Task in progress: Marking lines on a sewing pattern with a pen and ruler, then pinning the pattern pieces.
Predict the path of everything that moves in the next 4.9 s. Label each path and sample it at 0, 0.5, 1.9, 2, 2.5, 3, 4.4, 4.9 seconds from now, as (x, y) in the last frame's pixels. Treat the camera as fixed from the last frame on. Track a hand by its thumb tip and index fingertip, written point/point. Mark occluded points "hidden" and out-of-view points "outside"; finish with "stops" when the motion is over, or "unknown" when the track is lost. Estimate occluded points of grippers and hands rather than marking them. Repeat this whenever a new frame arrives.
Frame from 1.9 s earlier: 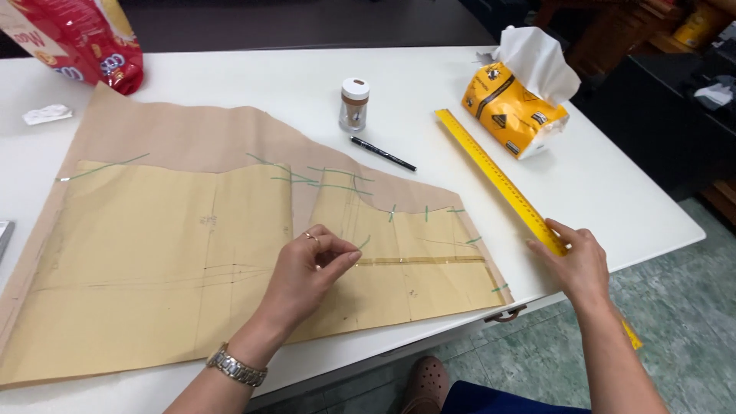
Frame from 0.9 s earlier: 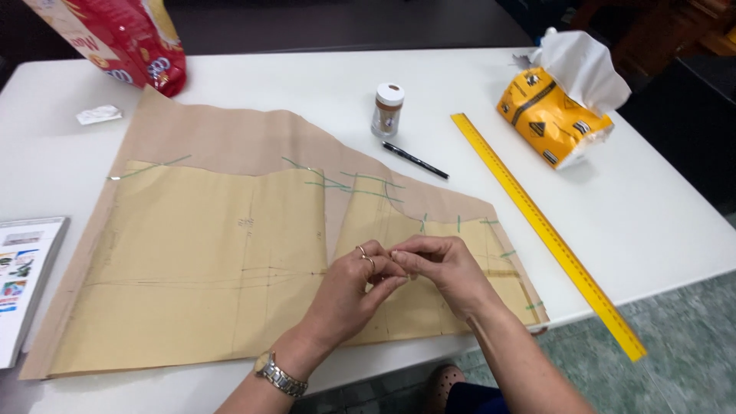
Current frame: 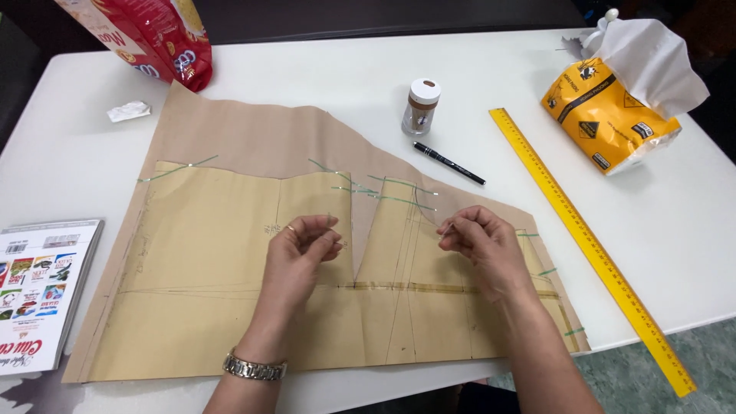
sewing pin: (444, 233) (461, 243) hidden hidden hidden hidden (418, 251) (416, 251)
green tape strips: (403, 200) (403, 200) (404, 198) (405, 199) (431, 196) (438, 186) (411, 183) (420, 176)
left hand: (333, 235)/(335, 221) (362, 252)/(357, 235) (383, 200)/(379, 195) (382, 200)/(378, 197) (407, 195)/(405, 195) (427, 179)/(425, 182) (376, 176)/(375, 181) (394, 163)/(387, 170)
right hand: (456, 220)/(451, 222) (465, 233)/(465, 241) (442, 235)/(436, 242) (441, 235)/(436, 243) (424, 241)/(418, 244) stops

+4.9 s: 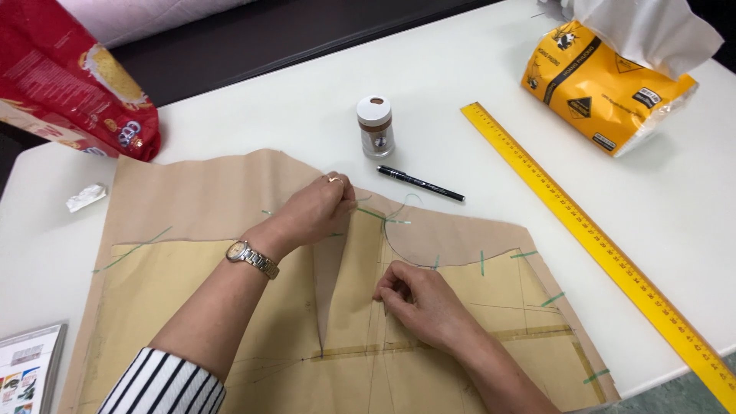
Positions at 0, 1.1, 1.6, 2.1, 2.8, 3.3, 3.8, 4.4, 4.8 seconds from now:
sewing pin: (383, 307) hidden (479, 279) (480, 290) (485, 296) (481, 299) (480, 301) (492, 281) hidden
green tape strips: (377, 213) (418, 204) (428, 200) (438, 248) (431, 254) (440, 259) (440, 262) (421, 284) (408, 265)
left hand: (349, 201)/(343, 210) (415, 211)/(393, 218) (416, 213)/(413, 216) (427, 252)/(426, 252) (421, 242)/(408, 248) (437, 254)/(411, 260) (430, 263)/(417, 270) (414, 275)/(415, 275) (354, 248)/(362, 232)
right hand: (384, 290)/(381, 301) (391, 295)/(383, 298) (481, 261)/(480, 270) (483, 278)/(480, 283) (488, 279)/(483, 285) (483, 286)/(478, 290) (480, 287)/(475, 291) (497, 270)/(489, 272) (470, 266)/(460, 274)

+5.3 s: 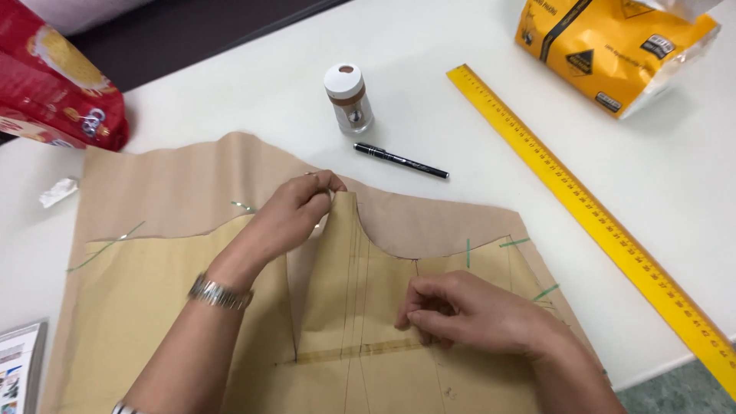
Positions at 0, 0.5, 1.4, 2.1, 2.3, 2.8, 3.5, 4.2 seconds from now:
sewing pin: hidden hidden (484, 301) (532, 269) (546, 266) (556, 266) (517, 314) (520, 312)
green tape strips: (354, 231) (330, 202) (291, 339) (327, 350) (336, 353) hidden hidden hidden
left hand: (318, 201)/(341, 204) (308, 233)/(344, 235) (275, 335)/(304, 323) (348, 345)/(345, 281) (333, 345)/(361, 310) (357, 320)/(375, 329) (439, 256)/(438, 249) (435, 249)/(435, 250)
right hand: (409, 315)/(405, 331) (409, 313)/(402, 331) (489, 285)/(490, 270) (537, 260)/(540, 259) (553, 254)/(553, 256) (565, 256)/(558, 244) (519, 301)/(509, 297) (524, 299)/(513, 298)

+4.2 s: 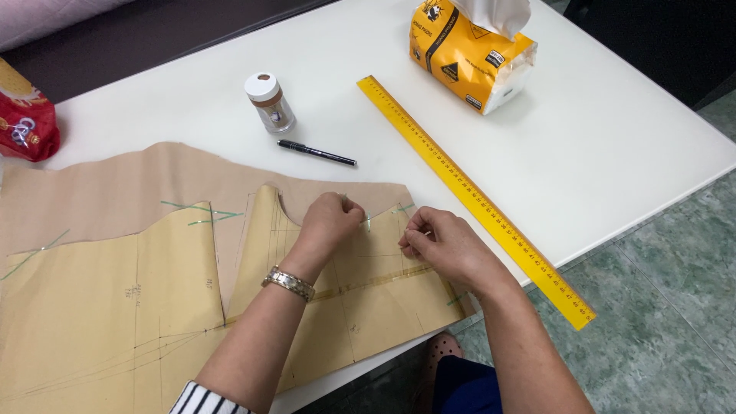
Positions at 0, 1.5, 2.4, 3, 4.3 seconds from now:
sewing pin: (406, 246) (408, 254) (378, 218) (398, 209) (414, 206)
left hand: (353, 216)/(356, 219) (374, 214)/(365, 202) (356, 214)/(355, 211) (368, 215)/(364, 218) (365, 214)/(359, 214)
right hand: (406, 235)/(403, 238) (403, 239)/(399, 245) (382, 231)/(379, 234) (401, 202)/(396, 208) (427, 192)/(423, 199)

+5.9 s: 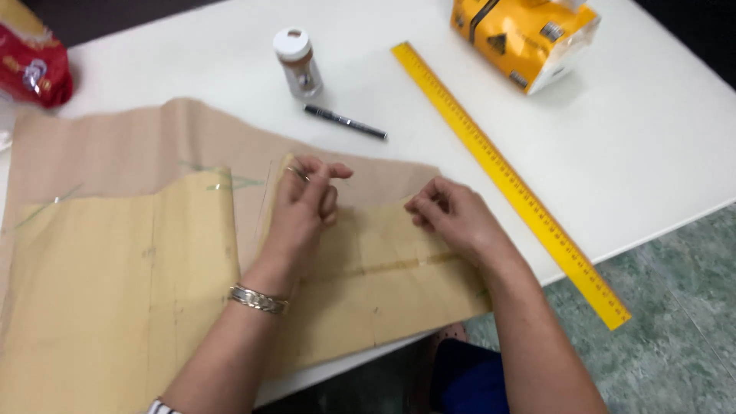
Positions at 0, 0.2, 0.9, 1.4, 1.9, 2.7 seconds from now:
black pen: (345, 122) (345, 122) (345, 122) (345, 122) (340, 124) (412, 105)
sewing pin: hidden hidden hidden (406, 213) (387, 183) (362, 144)
left hand: (322, 167)/(322, 167) (294, 210)/(287, 201) (353, 275)/(348, 267) (368, 284)/(357, 274) (371, 284)/(365, 273) (359, 282)/(356, 272)
right hand: (416, 201)/(415, 207) (413, 202)/(413, 209) (414, 205)/(419, 219) (403, 223)/(409, 230) (349, 143)/(357, 147) (398, 110)/(410, 119)

